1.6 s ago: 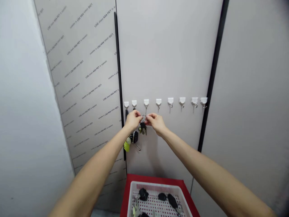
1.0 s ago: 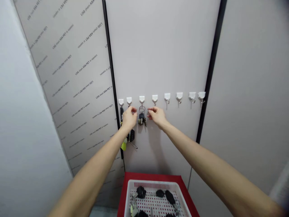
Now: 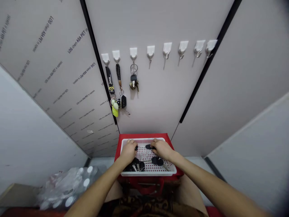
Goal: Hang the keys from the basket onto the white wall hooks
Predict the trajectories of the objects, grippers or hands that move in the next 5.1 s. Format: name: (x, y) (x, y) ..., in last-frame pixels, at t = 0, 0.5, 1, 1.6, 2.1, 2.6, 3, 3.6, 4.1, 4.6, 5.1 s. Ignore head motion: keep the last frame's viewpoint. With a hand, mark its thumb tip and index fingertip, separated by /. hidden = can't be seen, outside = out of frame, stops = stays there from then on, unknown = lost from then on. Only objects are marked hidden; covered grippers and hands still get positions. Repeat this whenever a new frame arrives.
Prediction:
small black key bunch with red dot: (150, 147) (151, 138) (150, 69) (150, 75) stops
bunch of round black-headed keys: (131, 152) (131, 152) (131, 152) (131, 152) (136, 154) (139, 155) (135, 151) (145, 150) (145, 150) (144, 137) (167, 63)
white perforated plastic basket: (147, 157) (147, 157) (147, 157) (147, 157) (147, 157) (147, 157) (147, 157) (148, 162) (144, 148) (146, 149) (146, 149)
left hand: (135, 151)/(138, 147) (148, 134)/(151, 131) (152, 79)/(154, 69) (134, 145)/(138, 142) (133, 153)/(134, 153) (137, 155)/(139, 149) (134, 150)/(136, 146) (147, 169)/(145, 149) (144, 163)/(145, 154) (141, 141)/(140, 132) (163, 77)/(163, 68)
right hand: (154, 150)/(152, 149) (150, 130)/(150, 133) (154, 56)/(154, 59) (147, 127)/(144, 127) (142, 156)/(140, 155) (146, 151)/(144, 151) (141, 153)/(138, 148) (148, 137)/(145, 140) (153, 142)/(150, 140) (146, 133)/(146, 137) (172, 54)/(170, 58)

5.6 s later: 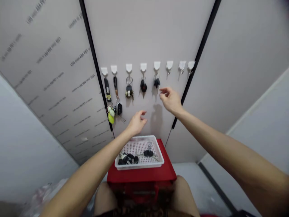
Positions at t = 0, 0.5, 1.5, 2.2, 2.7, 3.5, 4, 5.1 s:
black keys with long metal clip: (149, 153) (147, 156) (156, 126) (166, 92) stops
large bunch of black and silver keys: (130, 159) (130, 159) (130, 159) (130, 159) (130, 161) (134, 155) (138, 150) (181, 77)
left hand: (146, 122)/(147, 114) (144, 160)/(144, 155) (151, 135)/(153, 135) (161, 105)/(162, 102) (128, 164)/(131, 158) (130, 151)/(134, 147) (133, 155)/(135, 153) (155, 113)/(156, 110)
right hand: (160, 98)/(158, 94) (152, 157)/(149, 155) (159, 121)/(159, 120) (169, 83)/(167, 83) (139, 157)/(136, 154) (139, 152)/(136, 150) (142, 146)/(141, 148) (183, 71)/(182, 74)

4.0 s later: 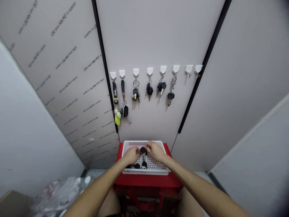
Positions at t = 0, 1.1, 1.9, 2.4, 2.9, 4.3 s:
large bunch of black and silver keys: (143, 151) (188, 80) (185, 85) stops
small bunch of black-headed keys: (144, 165) (144, 165) (140, 162) (147, 149) (168, 126) (194, 87)
left hand: (138, 156)/(140, 155) (161, 114)/(162, 112) (134, 165)/(135, 166) (142, 149)/(142, 151) (165, 133)/(167, 129) unknown
right hand: (147, 148)/(146, 150) (190, 73)/(188, 76) (143, 166)/(141, 163) (151, 145)/(151, 149) (172, 116)/(171, 119) (151, 113)/(154, 93)

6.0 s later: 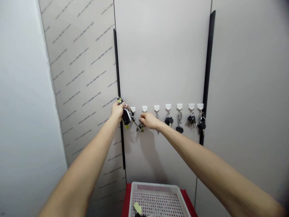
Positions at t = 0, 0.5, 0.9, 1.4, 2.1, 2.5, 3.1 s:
black lanyard keychain with neon green tag: (124, 113) (114, 112) (152, 152) (147, 192) (141, 194) (143, 196) (143, 196)
black car key fob with leather strap: (127, 116) (123, 113) (145, 172) (159, 198) outside stops
key bunch with large ring and brass charm: (141, 125) (146, 126) (146, 109) (159, 179) (163, 214) stops
small black key bunch with red dot: (157, 117) (157, 117) (157, 117) (157, 117) (157, 117) (157, 117) (156, 100)
bunch of round black-headed keys: (169, 121) (169, 121) (169, 121) (169, 121) (169, 121) (166, 115) (177, 201)
left hand: (125, 104)/(124, 104) (119, 100)/(119, 102) (153, 145)/(152, 142) (156, 211)/(162, 203) outside/(156, 216) (157, 133)/(151, 128) (157, 100)/(160, 104)
right hand: (141, 120)/(142, 123) (151, 121)/(151, 124) (150, 99)/(149, 100) (158, 164)/(160, 169) (168, 119)/(169, 120) (166, 112)/(167, 112) (185, 131)/(183, 128)

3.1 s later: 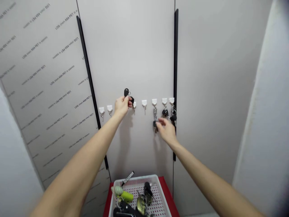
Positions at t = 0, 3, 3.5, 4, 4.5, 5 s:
small bunch of black-headed keys: (174, 116) (171, 105) (157, 106) (144, 191) stops
right hand: (156, 124)/(156, 121) (173, 108)/(176, 106) (160, 107)/(158, 107) unknown

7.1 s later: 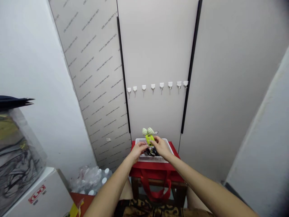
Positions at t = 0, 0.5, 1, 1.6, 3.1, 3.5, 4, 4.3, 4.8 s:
black lanyard keychain with neon green tag: (149, 139) (149, 142) (145, 141) (139, 117) (131, 113) stops
black car key fob with leather strap: (143, 152) (143, 152) (143, 152) (143, 152) (143, 152) (143, 150) (146, 133) (141, 113) (138, 108)
left hand: (148, 146)/(147, 145) (143, 138)/(144, 139) (146, 132)/(147, 133) (141, 106)/(141, 108) (142, 149)/(144, 144) (141, 145)/(144, 143) (147, 132)/(149, 132) (142, 111)/(143, 111) (138, 106)/(138, 105)
right hand: (151, 141)/(149, 140) (157, 144)/(155, 141) (149, 142)/(143, 138) (136, 100)/(137, 104) (150, 148)/(149, 148) (145, 149)/(146, 150) (144, 123)/(145, 124) (139, 102)/(140, 103) (135, 96)/(136, 98)

